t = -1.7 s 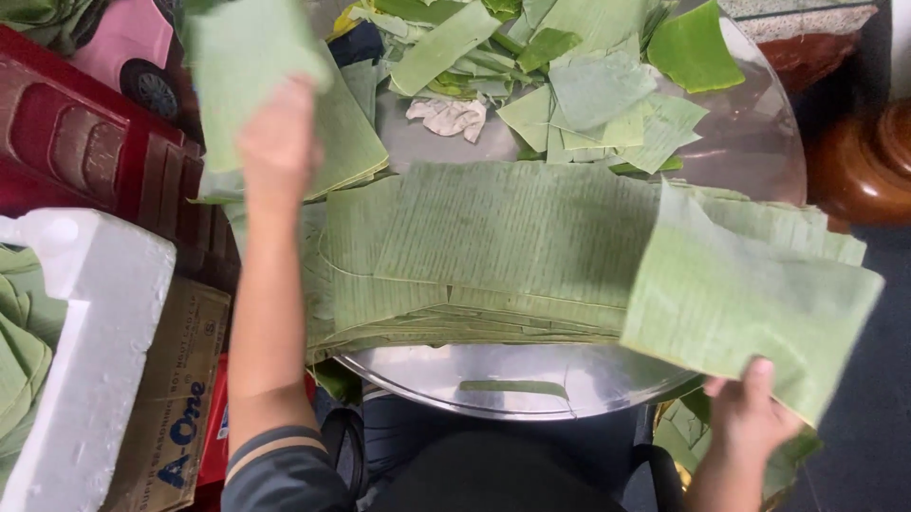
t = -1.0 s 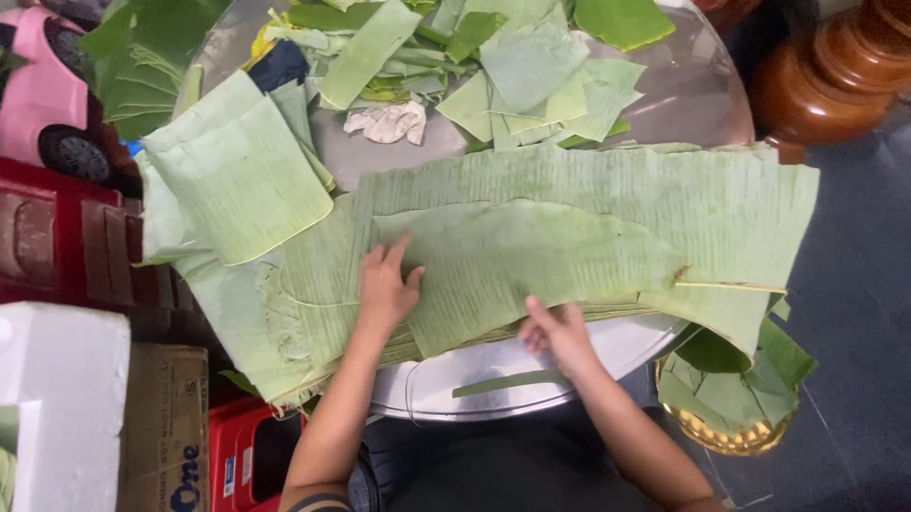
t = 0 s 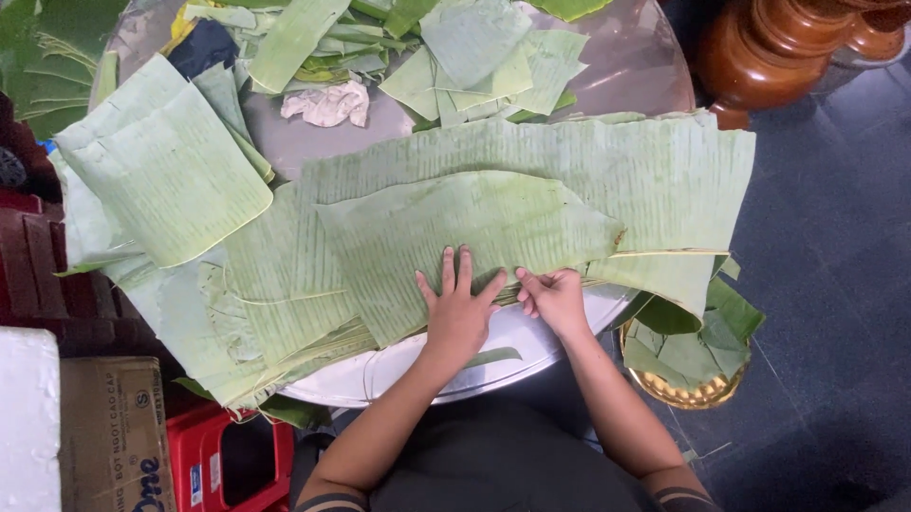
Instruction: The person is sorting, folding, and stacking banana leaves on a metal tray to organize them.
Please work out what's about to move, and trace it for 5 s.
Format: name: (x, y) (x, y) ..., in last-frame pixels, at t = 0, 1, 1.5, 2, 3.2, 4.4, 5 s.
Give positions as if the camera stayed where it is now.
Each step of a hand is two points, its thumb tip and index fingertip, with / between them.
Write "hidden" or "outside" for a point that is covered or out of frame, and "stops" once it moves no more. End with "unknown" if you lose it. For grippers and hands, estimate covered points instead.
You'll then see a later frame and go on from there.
wide banana leaf section: (441, 249) (423, 251) (422, 260) (388, 227) (319, 188) (177, 176) (177, 176)
small tapered banana leaf piece: hidden (542, 250) (587, 219) (552, 156) (660, 267) (408, 278) (402, 281)
left hand: (495, 306)/(503, 274) (494, 306)/(495, 291) (472, 198)/(454, 170) (496, 208)/(502, 182) (255, 241)/(282, 236) (460, 265)/(464, 250) (459, 270)/(462, 264)
right hand: (518, 270)/(519, 296) (512, 287)/(509, 308) (548, 266)/(539, 270) (527, 207)/(523, 218) (639, 333)/(659, 370) (481, 282)/(483, 273) (473, 257)/(478, 262)

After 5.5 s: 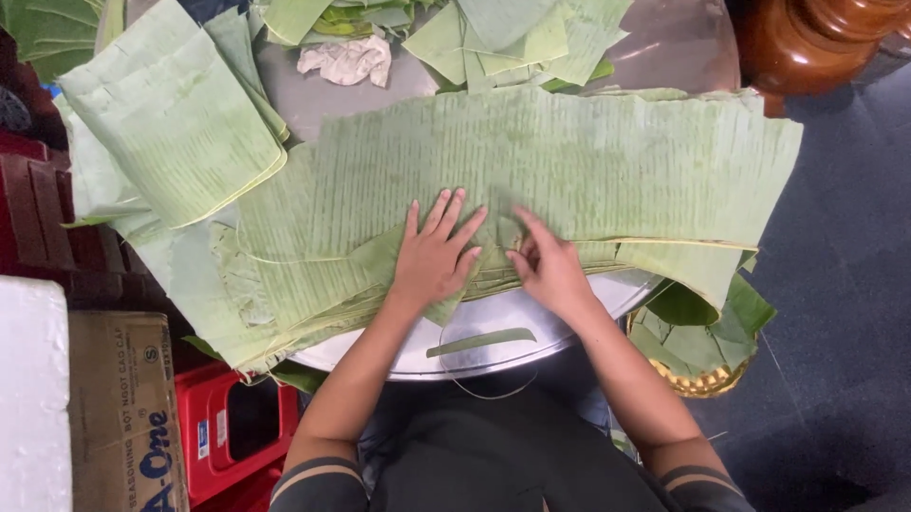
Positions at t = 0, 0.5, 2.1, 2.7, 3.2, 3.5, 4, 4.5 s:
small tapered banana leaf piece: (413, 259) (417, 265) (436, 229) (446, 47) (502, 64) (504, 70) (510, 68) (520, 81)
tiny brown-spotted leaf scrap: (510, 230) (575, 200) stops
thin leaf rib strand: (491, 397) (484, 394) (581, 393) (573, 376) hidden hidden hidden hidden
left hand: (478, 246)/(486, 209) (488, 259)/(499, 220) (484, 272)/(483, 268) (450, 118)/(446, 112) (488, 83)/(461, 71) (459, 34)/(412, 44) (486, 61)/(416, 36) (491, 56)/(430, 24)
right hand: (511, 253)/(511, 216) (438, 336)/(440, 339) (833, 439)/(833, 475) (593, 394)/(590, 390) (797, 403)/(810, 407) (811, 208)/(818, 207) outside (593, 32)/(600, 27)

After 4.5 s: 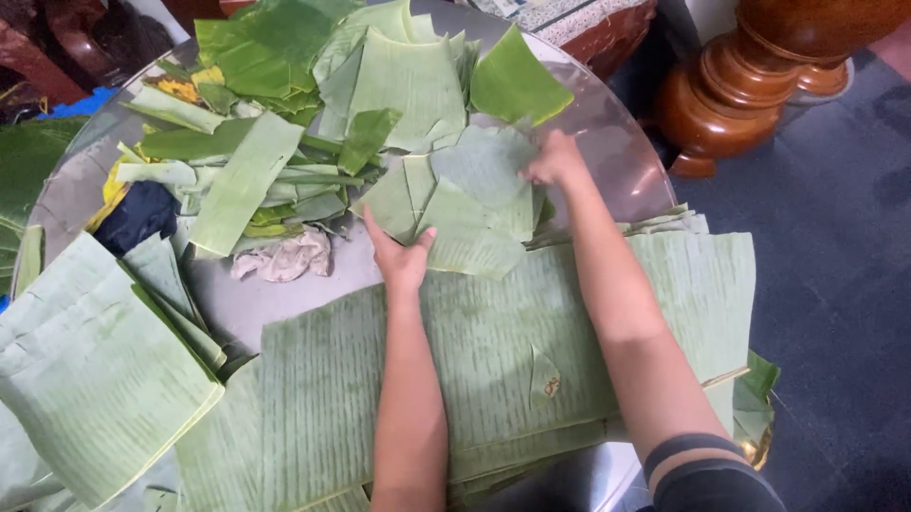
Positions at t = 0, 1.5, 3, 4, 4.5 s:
small tapered banana leaf piece: (467, 235) (465, 213) (775, 433) hidden hidden
bunch of banana leaf offcuts: (458, 196) (430, 141) (903, 475) outside outside
left hand: (432, 229)/(366, 208) (419, 217)/(320, 212) (488, 434)/(482, 387) (493, 509)/(472, 488) outside
right hand: (527, 175)/(532, 168) (470, 168)/(508, 88) (811, 465)/(819, 478) outside (557, 463)/(566, 430)

